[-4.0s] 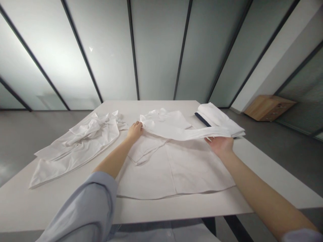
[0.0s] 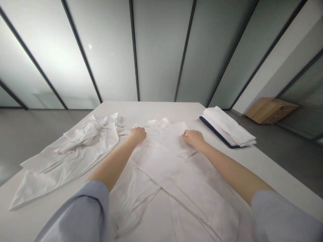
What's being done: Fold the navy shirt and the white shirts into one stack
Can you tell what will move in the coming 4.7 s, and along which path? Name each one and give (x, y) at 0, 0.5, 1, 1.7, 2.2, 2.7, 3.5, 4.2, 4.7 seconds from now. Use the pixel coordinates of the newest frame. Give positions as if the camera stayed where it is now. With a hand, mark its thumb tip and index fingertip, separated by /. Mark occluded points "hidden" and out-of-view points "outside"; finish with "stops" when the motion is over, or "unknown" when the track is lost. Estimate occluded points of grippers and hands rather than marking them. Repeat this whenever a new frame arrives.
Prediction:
white shirt: (168, 176) (165, 178) (165, 173) (167, 174) (167, 174) (165, 160) (162, 146) (162, 134) (161, 133)
left hand: (144, 133)/(143, 133) (147, 127)/(146, 125) (147, 122)/(149, 119) (154, 136)/(153, 132) (160, 149)/(150, 145) (158, 144)/(154, 139) (156, 145)/(153, 142) (160, 160)/(154, 144) (157, 153)/(155, 151)
right hand: (183, 135)/(184, 135) (172, 128)/(172, 127) (176, 122)/(174, 120) (169, 132)/(168, 130) (177, 152)/(177, 147) (174, 142)/(176, 135) (173, 164)/(172, 156) (176, 147)/(176, 144) (170, 161)/(171, 146)

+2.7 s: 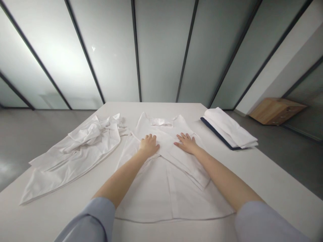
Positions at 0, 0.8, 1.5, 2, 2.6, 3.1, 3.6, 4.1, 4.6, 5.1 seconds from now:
white shirt: (166, 160) (163, 146) (163, 135) (162, 134) (162, 131) (163, 130) (172, 142) (168, 146) (165, 147) (168, 154)
left hand: (159, 145)/(155, 140) (157, 145)/(154, 143) (161, 160)/(155, 144) (158, 154)/(156, 152) (144, 151)/(150, 139) (127, 142)/(132, 140) (126, 128)/(128, 127) (152, 136)/(149, 130) (156, 145)/(150, 138) (163, 151)/(160, 142)
right hand: (174, 143)/(177, 136) (173, 164)/(173, 157) (177, 147)/(177, 145) (170, 161)/(171, 147) (188, 150)/(178, 143) (203, 147)/(194, 142) (229, 127)/(229, 128) (183, 135)/(184, 128) (175, 146)/(175, 138) (175, 140)/(175, 133)

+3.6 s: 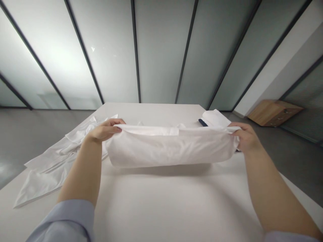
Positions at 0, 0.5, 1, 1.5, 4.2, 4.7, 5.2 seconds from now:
white shirt: (169, 145) (165, 148) (163, 148) (166, 155) (165, 155) (163, 149) (164, 107)
left hand: (123, 130)/(126, 129) (150, 138)/(147, 132) (154, 147)/(148, 140) (161, 153)/(158, 143) (153, 146)/(151, 134) (149, 136)/(148, 132) (147, 123)/(152, 116)
right hand: (226, 130)/(226, 131) (181, 137)/(182, 130) (173, 148)/(173, 139) (173, 142)/(173, 135) (182, 143)/(177, 135) (185, 135)/(181, 135) (191, 123)/(186, 117)

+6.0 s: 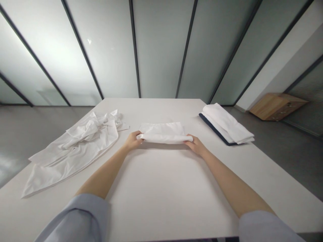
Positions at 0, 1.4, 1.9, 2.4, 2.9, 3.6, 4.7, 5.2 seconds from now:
white shirt: (163, 134) (164, 138) (165, 138) (165, 140) (179, 138) (245, 87) (160, 139) (184, 132)
left hand: (142, 140)/(144, 138) (141, 132)/(139, 127) (151, 140)/(151, 132) (142, 134)/(139, 128) (141, 133)/(139, 128) (142, 134)/(140, 129) (152, 126)/(158, 126) (149, 129)/(145, 125)
right hand: (184, 142)/(182, 141) (186, 135)/(185, 133) (181, 139)/(182, 138) (175, 143)/(175, 137) (189, 140)/(189, 138) (262, 104)/(271, 101) (165, 139)/(161, 135) (187, 128)/(187, 126)

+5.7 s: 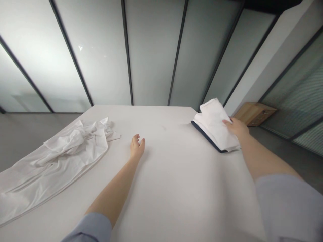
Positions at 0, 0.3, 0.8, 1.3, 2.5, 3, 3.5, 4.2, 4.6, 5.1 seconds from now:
white shirt: (60, 159) (60, 159) (60, 159) (60, 159) (153, 144) (153, 143) (154, 145) (156, 148) (157, 150) (157, 154)
left hand: (143, 139)/(139, 135) (143, 141)/(139, 135) (143, 141)/(140, 135) (144, 142)/(142, 138) (158, 151)/(159, 154) (143, 147)/(147, 145) (137, 139)/(139, 147) (125, 140)/(128, 137) (147, 148)/(142, 154) (129, 132)/(130, 132)
right hand: (223, 121)/(227, 121) (213, 126)/(220, 125) (217, 126)/(220, 121) (208, 125)/(213, 116) (174, 143)/(173, 141) (177, 147)/(173, 148) (179, 145)/(176, 143) (175, 149)/(173, 145) (179, 148)/(177, 136) (183, 125)/(180, 130)

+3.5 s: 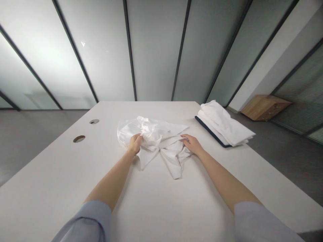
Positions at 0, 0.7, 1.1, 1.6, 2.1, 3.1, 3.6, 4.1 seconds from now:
white shirt: (157, 140) (160, 143) (161, 145) (161, 148) (161, 148) (155, 138) (160, 141) (159, 151)
left hand: (142, 135)/(143, 142) (130, 135)/(133, 133) (152, 143)/(147, 149) (134, 128)/(135, 128) (150, 144)/(143, 132) (146, 140)/(139, 140) (150, 148)/(149, 141) (154, 143)/(152, 142)
right hand: (182, 140)/(179, 138) (179, 144)/(177, 140) (182, 143)/(180, 132) (187, 121)/(184, 125) (176, 133)/(175, 134) (169, 143)/(168, 135) (182, 134)/(180, 130) (166, 153)/(162, 143)

